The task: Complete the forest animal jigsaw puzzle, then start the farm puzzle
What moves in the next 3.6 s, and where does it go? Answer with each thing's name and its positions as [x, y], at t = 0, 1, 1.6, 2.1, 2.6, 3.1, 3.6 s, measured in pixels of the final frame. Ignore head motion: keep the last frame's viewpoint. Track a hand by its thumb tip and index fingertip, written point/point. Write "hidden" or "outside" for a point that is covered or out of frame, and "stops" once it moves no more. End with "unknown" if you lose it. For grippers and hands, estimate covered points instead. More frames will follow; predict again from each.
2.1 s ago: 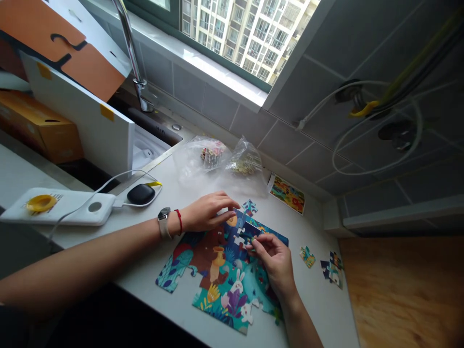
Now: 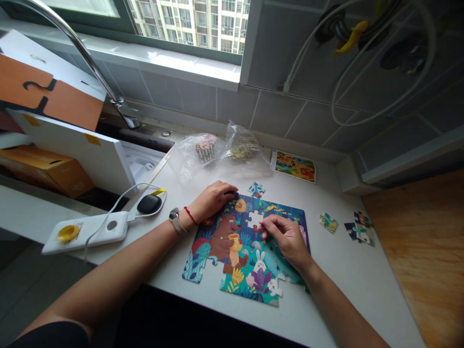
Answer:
teal leaf-patterned puzzle piece: [256, 189] [256, 189] [256, 189] [256, 189] [255, 189] [252, 182] [285, 249]
left hand: [234, 196]/[237, 193] [218, 183]/[226, 183] [219, 185]/[224, 187] [234, 191]/[234, 188] [251, 192]/[261, 182] [253, 183]/[250, 178] [287, 244]/[288, 236]
right hand: [263, 220]/[260, 230] [258, 227]/[255, 234] [255, 236]/[253, 241] [258, 233]/[255, 238] [297, 211]/[287, 214] [303, 205]/[292, 208] [326, 197]/[313, 200]

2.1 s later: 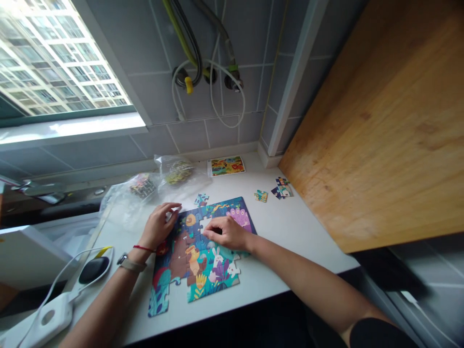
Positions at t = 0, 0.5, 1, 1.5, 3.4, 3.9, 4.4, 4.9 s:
teal leaf-patterned puzzle piece: [202, 199] [200, 199] [192, 196] [226, 234] hidden hidden hidden [228, 204]
yellow-green corner puzzle piece: [261, 195] [261, 195] [261, 195] hidden [266, 190] [260, 194] [256, 225] [258, 261]
left hand: [178, 210]/[181, 207] [198, 204]/[204, 191] [191, 196]/[190, 193] [223, 229]/[227, 223] [270, 197]/[274, 188] [260, 203]/[262, 192] [259, 232]/[252, 218] [254, 272]/[258, 255]
right hand: [203, 234]/[205, 239] [222, 201]/[222, 207] [227, 194]/[226, 200] [241, 180]/[240, 186] unknown

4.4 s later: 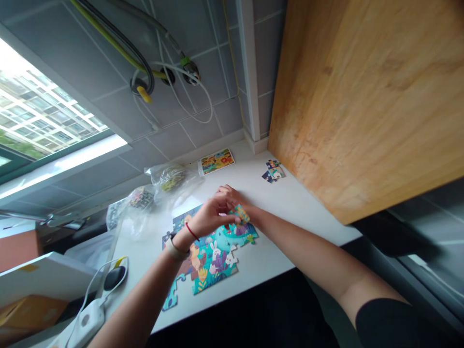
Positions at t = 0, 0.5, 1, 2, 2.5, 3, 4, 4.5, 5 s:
yellow-green corner puzzle piece: [241, 215] [253, 248] [257, 250] [256, 244] [257, 245] stops
left hand: [242, 222]/[239, 209] [251, 260]/[252, 243] [250, 259]/[259, 251] [292, 278]/[266, 244] [287, 277]/[263, 245] [212, 284]/[205, 258] [208, 274]/[199, 250] unknown
right hand: [215, 202]/[213, 201] [213, 200]/[212, 202] [213, 200]/[212, 202] [214, 200]/[213, 203] [213, 200]/[213, 203] [212, 201]/[213, 204] [219, 204]/[217, 196] [220, 200]/[218, 196] [222, 209]/[217, 195]

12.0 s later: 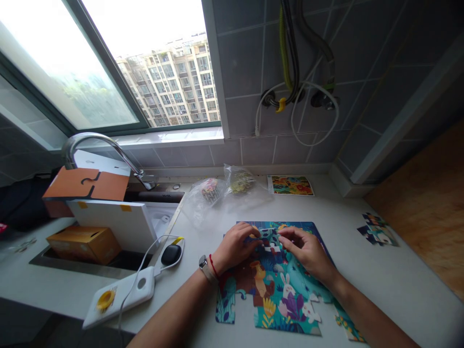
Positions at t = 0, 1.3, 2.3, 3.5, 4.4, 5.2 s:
teal leaf-patterned puzzle piece: [269, 236] [269, 235] [269, 235] [244, 207] [224, 196] [253, 219]
left hand: [263, 241]/[260, 240] [259, 234]/[258, 234] [260, 236]/[259, 235] [242, 214]/[238, 215] [227, 206]/[224, 207] [254, 228]/[245, 229]

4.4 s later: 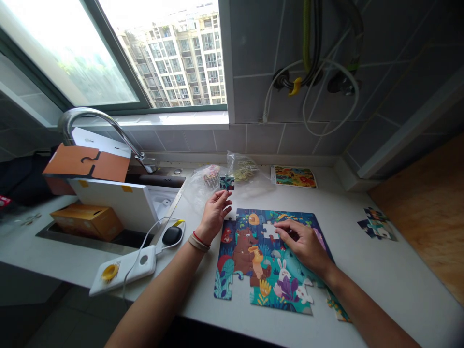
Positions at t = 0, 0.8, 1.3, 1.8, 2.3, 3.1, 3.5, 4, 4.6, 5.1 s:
teal leaf-patterned puzzle piece: [227, 183] [256, 206] [272, 230] [246, 284] [240, 282] stops
left hand: [230, 192]/[226, 194] [256, 215]/[247, 216] [266, 241]/[265, 241] [254, 219]/[258, 216] [254, 220]/[259, 219] [257, 222]/[259, 223] stops
right hand: [277, 228]/[273, 229] [276, 229]/[273, 229] [275, 232]/[274, 231] [247, 279]/[240, 268] [250, 302]/[238, 289] [251, 305]/[232, 294] [248, 306]/[238, 297] [249, 304]/[238, 294] [250, 304]/[237, 293] [247, 311]/[231, 294]

